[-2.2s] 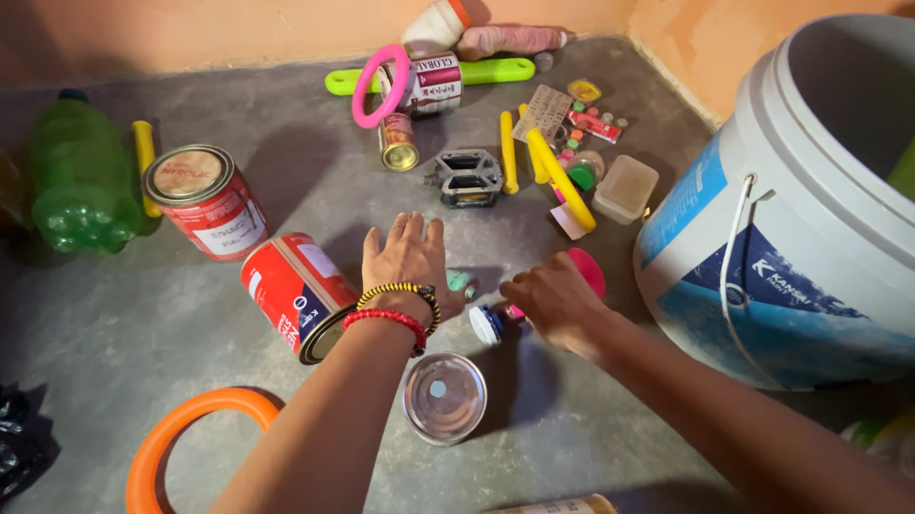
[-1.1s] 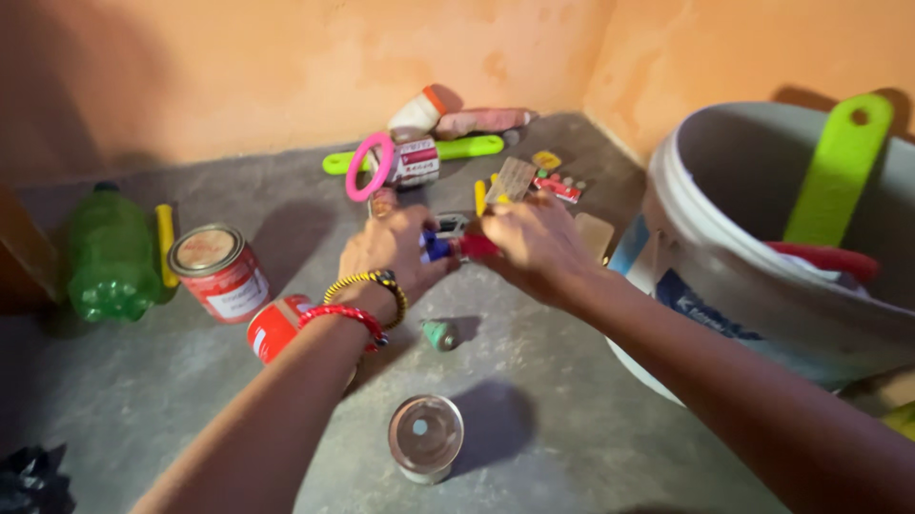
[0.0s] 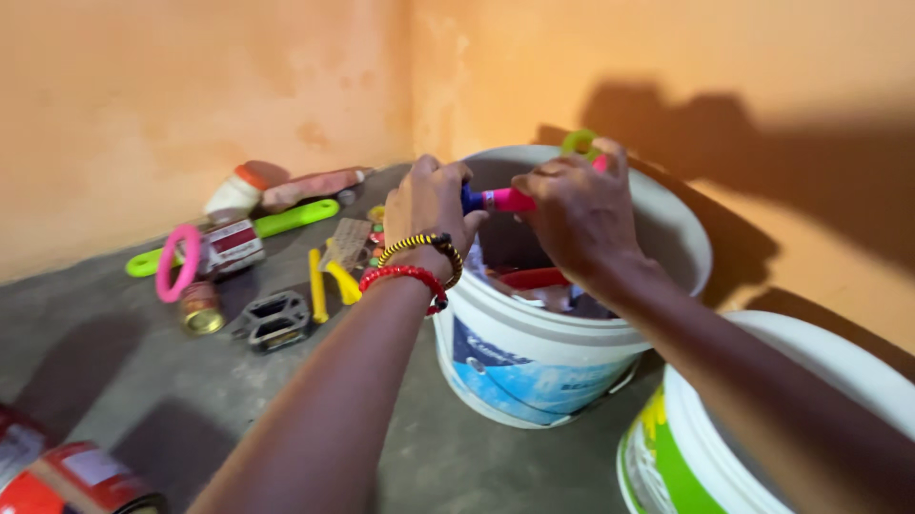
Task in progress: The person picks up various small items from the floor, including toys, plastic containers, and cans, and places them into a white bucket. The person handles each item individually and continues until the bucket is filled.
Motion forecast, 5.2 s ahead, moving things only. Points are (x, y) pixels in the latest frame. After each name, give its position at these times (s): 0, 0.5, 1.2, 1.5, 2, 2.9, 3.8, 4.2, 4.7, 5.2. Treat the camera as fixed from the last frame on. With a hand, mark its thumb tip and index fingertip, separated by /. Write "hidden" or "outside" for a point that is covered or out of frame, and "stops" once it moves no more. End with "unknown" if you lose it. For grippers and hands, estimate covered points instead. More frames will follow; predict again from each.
pink and blue plastic toy: (506, 200) (524, 236) (563, 264) stops
orange plastic ring: outside outside outside outside outside outside outside outside outside (121, 282)
left hand: (479, 219)/(463, 180) (498, 227)/(476, 194) (399, 197)/(353, 131) (272, 240)/(216, 176) (30, 372)/outside outside outside outside outside (74, 270)/(58, 265)
right hand: (514, 203)/(514, 190) (547, 230)/(541, 201) (434, 213)/(445, 152) (315, 254)/(318, 190) (106, 407)/(82, 330) outside outside outside outside (209, 240)/(197, 214)

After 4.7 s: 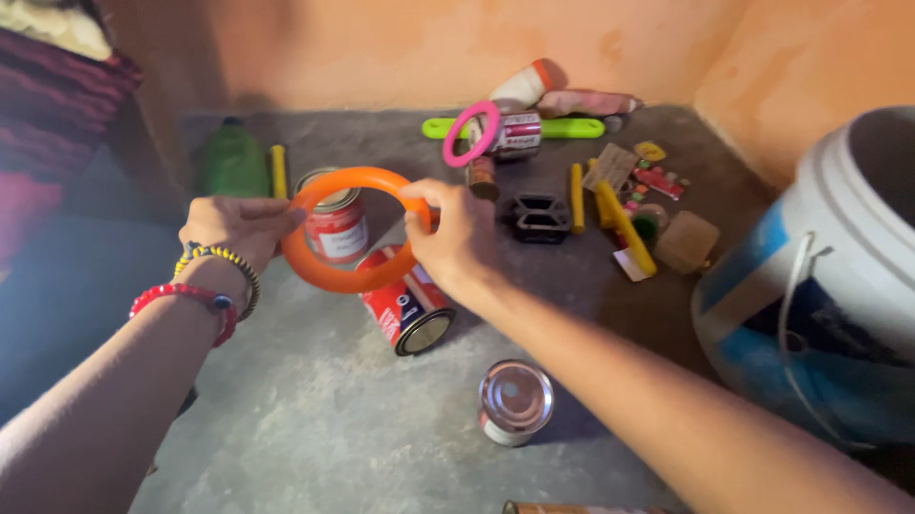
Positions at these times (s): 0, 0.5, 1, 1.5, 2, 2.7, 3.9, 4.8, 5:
orange plastic ring: (356, 228) (569, 127) (860, 120) outside outside stops
black plastic bag: hidden hidden hidden hidden hidden hidden (86, 404) (210, 352) (244, 351)
yellow plastic stick: (136, 406) (136, 406) (136, 406) (136, 406) (136, 406) (136, 406) (136, 406) (136, 406) (260, 323)
left hand: (302, 213)/(286, 208) (491, 108)/(476, 101) (737, 97)/(719, 91) (840, 157)/(814, 148) (798, 146)/(776, 116) (467, 155)/(452, 127) (197, 358)/(116, 331) (237, 369)/(208, 330) (269, 352)/(253, 322)
right hand: (409, 213)/(405, 189) (631, 115)/(633, 86) outside outside outside (619, 116)/(618, 113) (308, 326)/(302, 299) (269, 389)/(245, 350) (292, 363)/(275, 329)

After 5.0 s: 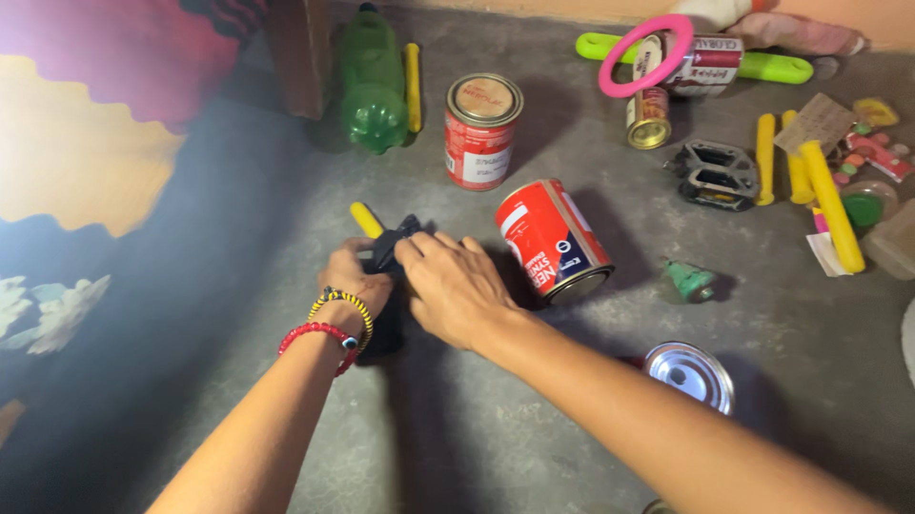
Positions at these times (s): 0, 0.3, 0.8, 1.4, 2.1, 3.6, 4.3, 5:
black plastic bag: (379, 278) (423, 286) (396, 253) (378, 210) (580, 98) outside outside outside
yellow plastic stick: (389, 250) (420, 236) (433, 239) (435, 211) (614, 120) outside outside outside
left hand: (383, 279)/(370, 244) (422, 271)/(414, 245) (377, 237)/(351, 223) (359, 211)/(327, 215) (571, 91)/(566, 102) outside outside outside/(902, 46)
right hand: (418, 299)/(406, 260) (452, 303)/(454, 246) (472, 301)/(463, 271) (477, 259)/(489, 251) (633, 174)/(646, 142) outside outside outside

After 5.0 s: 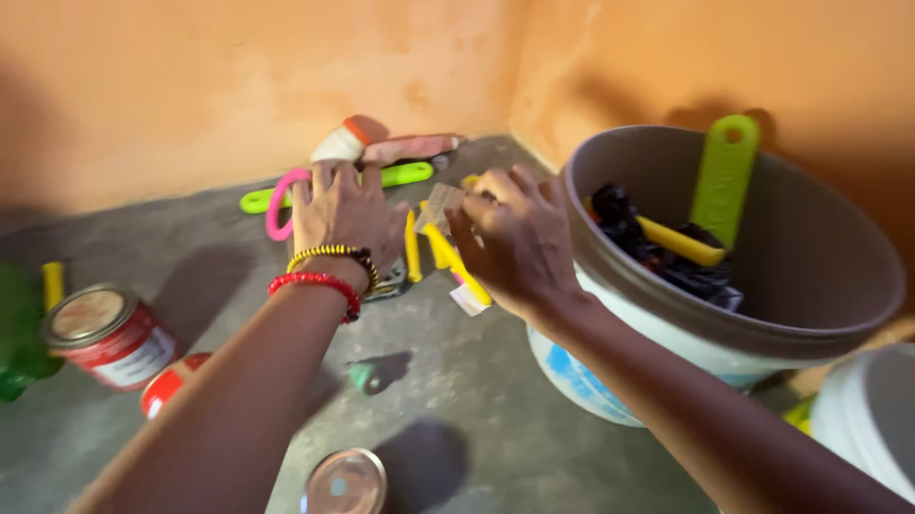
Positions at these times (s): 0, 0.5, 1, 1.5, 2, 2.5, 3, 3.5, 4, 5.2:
red Nerolac can with beige lid: (112, 337) (112, 337) (112, 337) (112, 337) (112, 337) (111, 310) (142, 288) (219, 260) (207, 278) (207, 278)
left hand: (406, 211)/(368, 172) (316, 287)/(279, 245) (281, 289)/(239, 251) (186, 290)/(120, 253) (99, 313)/(35, 287) (126, 325)/(56, 301) (138, 274)/(143, 274) (213, 295)/(202, 282) (112, 336)/(64, 287) (133, 303)/(122, 297)
right hand: (452, 213)/(468, 222) (365, 296)/(389, 300) (344, 295)/(363, 285) (236, 312)/(256, 273) (171, 296)/(184, 258) (161, 277)/(165, 241) (160, 260)/(154, 230) (111, 276)/(90, 244) (134, 300)/(96, 268) (169, 319)/(147, 287)

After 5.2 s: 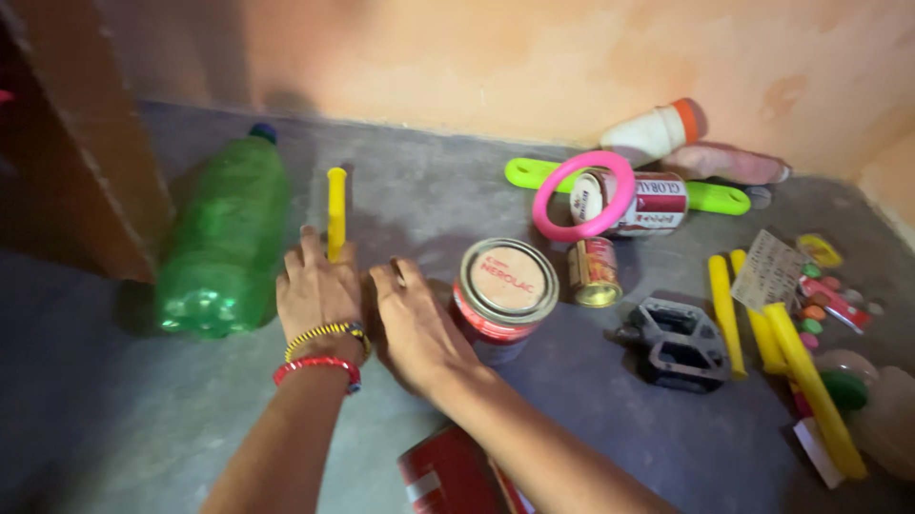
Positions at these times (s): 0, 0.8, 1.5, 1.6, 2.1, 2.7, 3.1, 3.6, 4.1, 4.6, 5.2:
yellow plastic stick: (336, 214) (370, 221) (501, 14) outside outside hidden outside outside outside outside hidden
left hand: (350, 270)/(339, 255) (358, 281)/(349, 272) (479, 174)/(447, 149) (548, 159)/(514, 129) outside outside outside outside outside outside (521, 298)/(463, 177)
right hand: (395, 323)/(382, 266) (389, 326)/(377, 251) (489, 142)/(504, 109) (575, 108)/(598, 77) outside outside outside outside outside outside (690, 380)/(740, 264)

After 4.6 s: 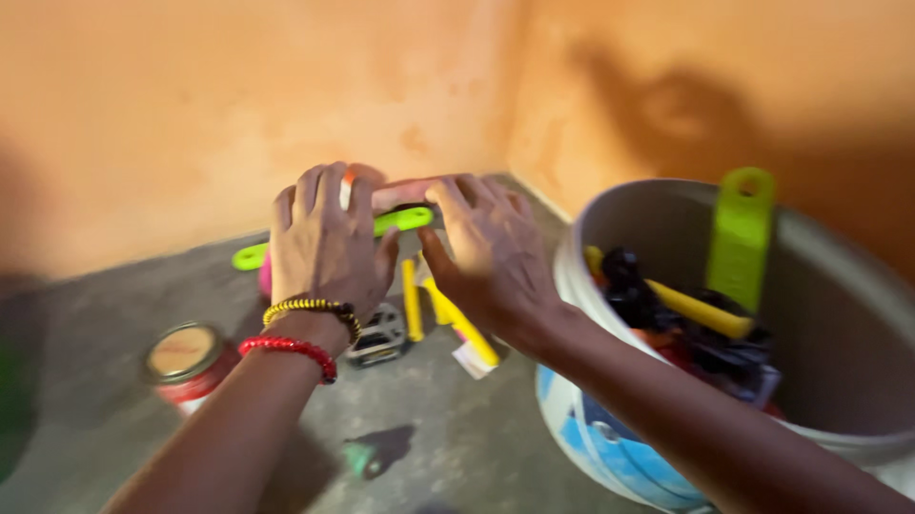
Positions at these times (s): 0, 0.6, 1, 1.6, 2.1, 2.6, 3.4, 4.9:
green plastic bottle: (11, 378) (11, 378) (11, 378) (11, 378) (11, 378) outside outside (46, 249)
left hand: (395, 236)/(364, 181) (116, 343)/(40, 298) (22, 425)/outside (19, 479)/outside (48, 476)/outside (33, 444)/outside (67, 434)/outside (54, 323)/(4, 330)
right hand: (422, 233)/(429, 197) (153, 344)/(156, 288) (44, 407)/(53, 347) (34, 464)/(40, 404) (64, 469)/(74, 413) (80, 459)/(88, 403) (78, 452)/(88, 394) (5, 281)/(118, 259)

